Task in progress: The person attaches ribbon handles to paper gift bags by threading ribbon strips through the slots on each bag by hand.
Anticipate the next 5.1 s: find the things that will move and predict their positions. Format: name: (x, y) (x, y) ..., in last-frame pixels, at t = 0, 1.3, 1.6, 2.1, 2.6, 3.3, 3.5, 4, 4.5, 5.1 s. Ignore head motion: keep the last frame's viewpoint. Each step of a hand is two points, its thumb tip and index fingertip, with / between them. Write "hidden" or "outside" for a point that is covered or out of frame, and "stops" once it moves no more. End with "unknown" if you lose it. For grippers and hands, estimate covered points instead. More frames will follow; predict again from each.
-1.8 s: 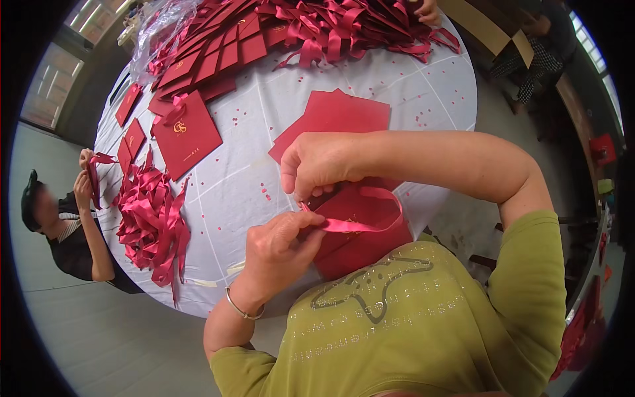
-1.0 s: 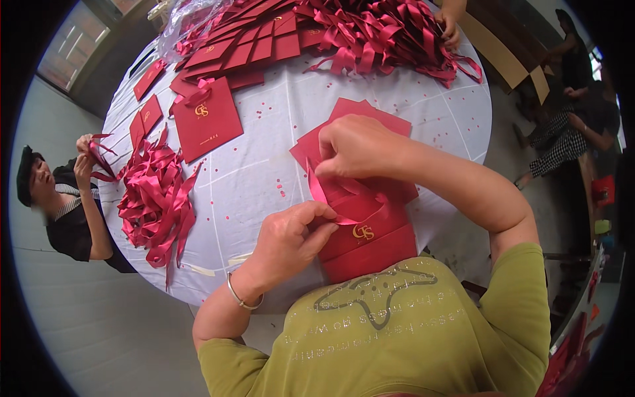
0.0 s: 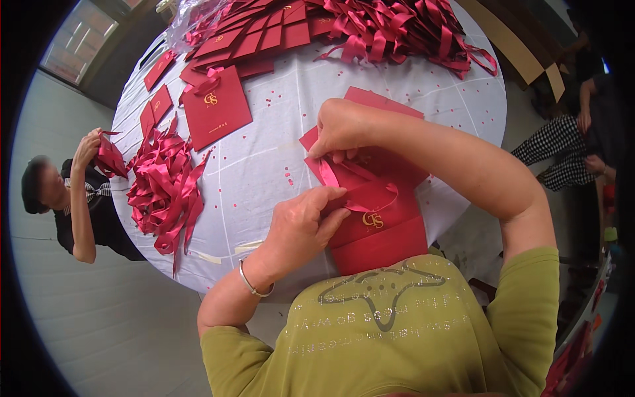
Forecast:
red paper gift bag with gold logo: (376, 228) (363, 185) (334, 129) (303, 216) (315, 228) (313, 228) (314, 231) (314, 234) stops
pink satin ribbon strip: (331, 181) (320, 143) (281, 123) (271, 151) (292, 154) (291, 157) (292, 158) (288, 162) (288, 146) (294, 157)
pink satin ribbon strip: hidden hidden hidden hidden hidden (437, 63) (441, 67) (441, 85) (341, 108) (327, 134)
left hand: (345, 213)/(341, 193) (301, 167)/(300, 157) (266, 149)/(267, 133) (268, 171)/(254, 174) (299, 202)/(291, 184) (301, 201)/(286, 189) (303, 202)/(288, 191) (302, 203)/(288, 196) (302, 174)/(295, 161) (162, 171)/(164, 168)
right hand: (316, 156)/(330, 154) (426, 163)/(411, 154) (359, 154)/(351, 131) (312, 277)/(298, 255) (379, 62)/(371, 53) (437, 68)/(441, 58) (452, 81)/(454, 75) (436, 119)/(444, 114) (352, 118)/(346, 110) (346, 140)/(340, 135)

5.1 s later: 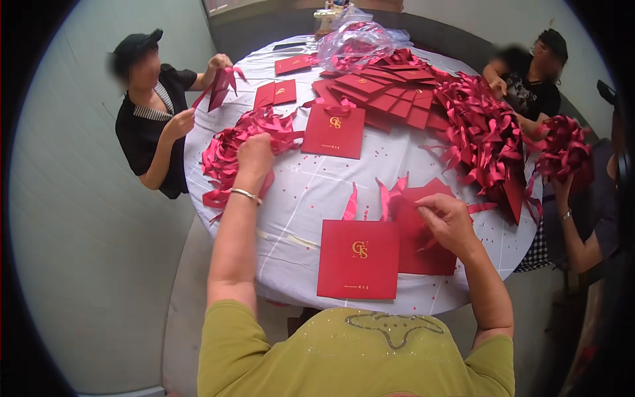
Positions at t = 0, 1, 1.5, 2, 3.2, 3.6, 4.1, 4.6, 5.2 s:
pink satin ribbon strip: (412, 199) (539, 240) (523, 233) (504, 228) (424, 207) (426, 217) (448, 253) (395, 241) (395, 237)
bunch of pink satin ribbons: (248, 144) (402, 196) (494, 236) (491, 222) stops
right hand: (422, 211)/(419, 205) (550, 232)/(548, 226) (523, 234)/(522, 230) (502, 228)/(503, 226) (435, 257)/(437, 246) (436, 211)/(426, 205) (436, 219)/(435, 212) (397, 246)/(398, 240) (399, 241)/(399, 234)

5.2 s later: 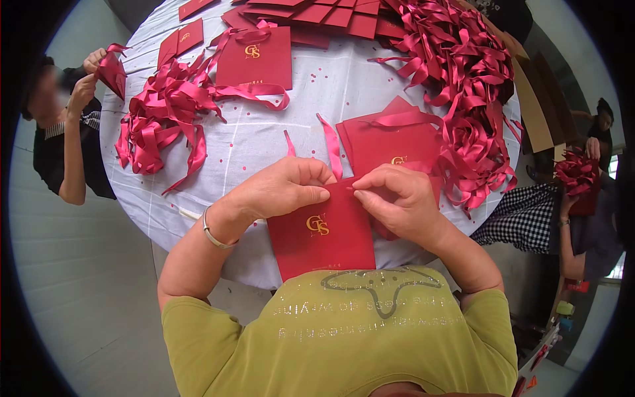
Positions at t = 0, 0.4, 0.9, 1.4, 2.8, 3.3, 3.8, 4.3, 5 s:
red paper gift bag with gold logo: (320, 232) (320, 229) (319, 240) (316, 241) (321, 255) (321, 237) (322, 251) (314, 225) (315, 221)
pink satin ribbon strip: (355, 191) (343, 191) (338, 189) (342, 189) (360, 192) (379, 206) (370, 209) (386, 189) (363, 174)
left hand: (328, 195)/(336, 195) (328, 190)/(336, 193) (333, 192)/(338, 187) (336, 193)/(337, 184) (338, 208)/(333, 195) (332, 197)/(329, 184) (344, 202)/(343, 192) (331, 173)/(329, 166) (331, 165)/(329, 160)
right hand: (361, 194)/(361, 185) (354, 197)/(353, 190) (345, 194)/(347, 193) (344, 191)/(345, 181) (335, 153)/(341, 145) (333, 105)/(336, 99) (391, 213)/(399, 205) (449, 218)/(442, 206) (379, 113)/(365, 106)

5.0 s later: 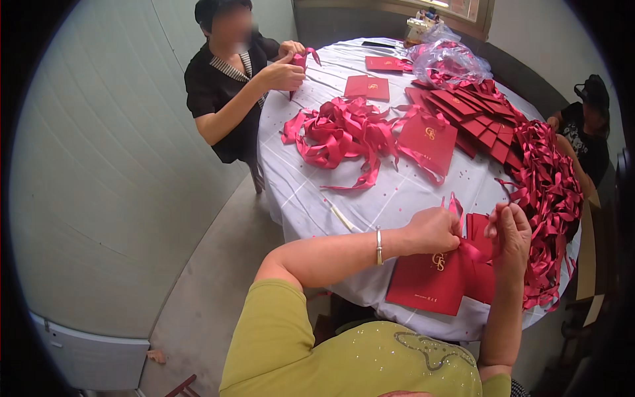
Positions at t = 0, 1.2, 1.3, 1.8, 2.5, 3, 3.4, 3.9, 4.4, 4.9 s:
red paper gift bag with gold logo: (429, 274) (421, 278) (419, 279) (422, 281) (423, 269) (416, 267) (415, 266) (414, 267) (418, 266) (423, 268)
pink satin ribbon strip: (476, 252) (456, 244) (454, 243) (458, 243) (461, 231) (451, 238) (450, 236) (450, 237) (448, 234) (451, 220)
left hand: (454, 241)/(452, 237) (448, 250)/(449, 244) (446, 252)/(448, 245) (450, 251)/(450, 243) (451, 242)/(448, 235) (446, 242)/(443, 235) (447, 240)/(445, 232) (446, 241)/(446, 233) (442, 240)/(443, 233) (439, 234)/(444, 222)
right hand: (506, 212)/(499, 205) (459, 247)/(462, 238) (456, 246)/(460, 237) (460, 246)/(463, 240) (463, 236)/(462, 233) (457, 244)/(456, 240) (456, 243)/(456, 240) (453, 245)/(454, 241) (450, 246)/(451, 240) (451, 242)/(456, 235)

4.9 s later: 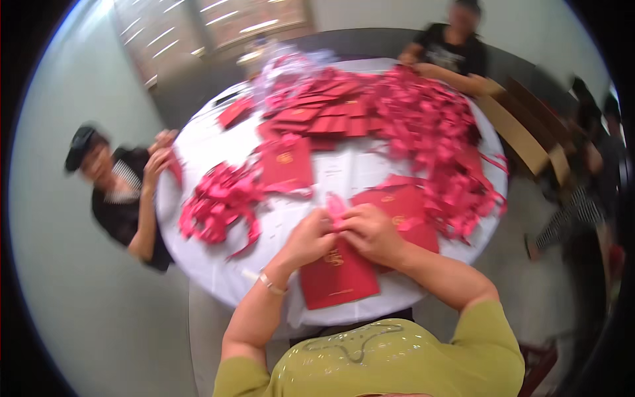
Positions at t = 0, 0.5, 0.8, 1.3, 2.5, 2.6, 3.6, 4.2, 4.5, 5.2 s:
red paper gift bag with gold logo: (337, 268) (336, 271) (337, 277) (342, 277) (341, 280) (341, 279) (337, 279) (339, 279) (339, 281) (339, 285)
pink satin ribbon strip: (336, 216) (337, 221) (335, 226) (335, 224) (318, 230) (318, 230) (318, 227) (318, 227) (320, 227) (324, 227)
left hand: (335, 233)/(335, 221) (336, 233)/(335, 223) (327, 246)/(329, 241) (312, 257)/(321, 251) (319, 261)/(324, 263) stops
right hand: (346, 234)/(345, 227) (351, 235)/(350, 229) (351, 242)/(351, 236) (350, 243)/(351, 237) (334, 257)/(333, 251) (334, 256)/(333, 249) (329, 261)/(328, 257) (333, 256)/(333, 251) (328, 260)/(326, 256) (324, 262)/(324, 258)

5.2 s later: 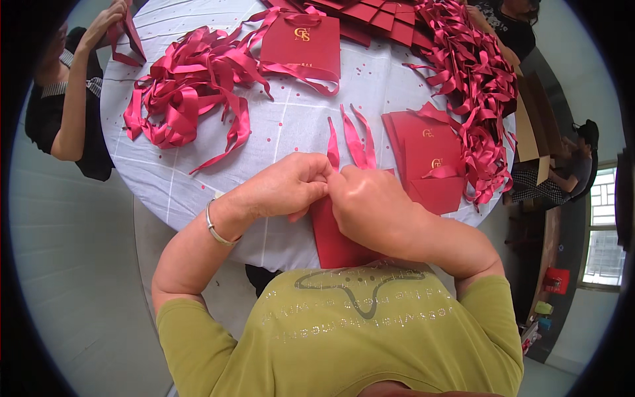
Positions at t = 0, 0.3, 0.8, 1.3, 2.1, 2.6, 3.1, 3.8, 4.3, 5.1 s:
red paper gift bag with gold logo: (349, 226) (354, 229) (367, 225) (366, 227) (371, 221) (355, 18) (341, 18) (309, 41) stops
pink satin ribbon strip: (356, 151) (358, 151) (381, 203) (382, 213) (373, 185) outside outside (318, 12) stops
red paper gift bag with gold logo: (432, 166) (432, 166) (432, 166) (432, 166) (432, 166) (432, 166) (432, 166) (432, 166) (430, 190) (360, 197)
pink satin ribbon strip: (435, 112) (435, 112) (435, 112) (435, 112) (435, 112) (435, 112) (420, 100) (394, 82) (416, 91) (416, 91)
pink satin ribbon strip: (304, 73) (304, 73) (304, 73) (304, 73) (304, 73) (304, 73) (288, 77) (245, 86) stops
pink satin ribbon strip: (443, 173) (443, 173) (443, 173) (443, 173) (443, 173) (443, 173) (443, 173) (443, 173) (437, 187) (409, 196)
left hand: (327, 190)/(329, 190) (325, 190)/(330, 191) (333, 195)/(339, 188) (327, 199)/(322, 185) (322, 184)/(321, 175) (308, 135)/(309, 115) (259, 80)/(261, 73) (268, 89)/(267, 77) (387, 148)/(393, 133) (324, 171)/(332, 149)
right hand: (339, 196)/(340, 191) (339, 195)/(338, 191) (344, 172)/(343, 167) (331, 188)/(319, 178) (389, 190)/(388, 173) outside (370, 2)/(370, 1) (394, 86)/(394, 75) (417, 169)/(427, 153) (391, 170)/(394, 159)

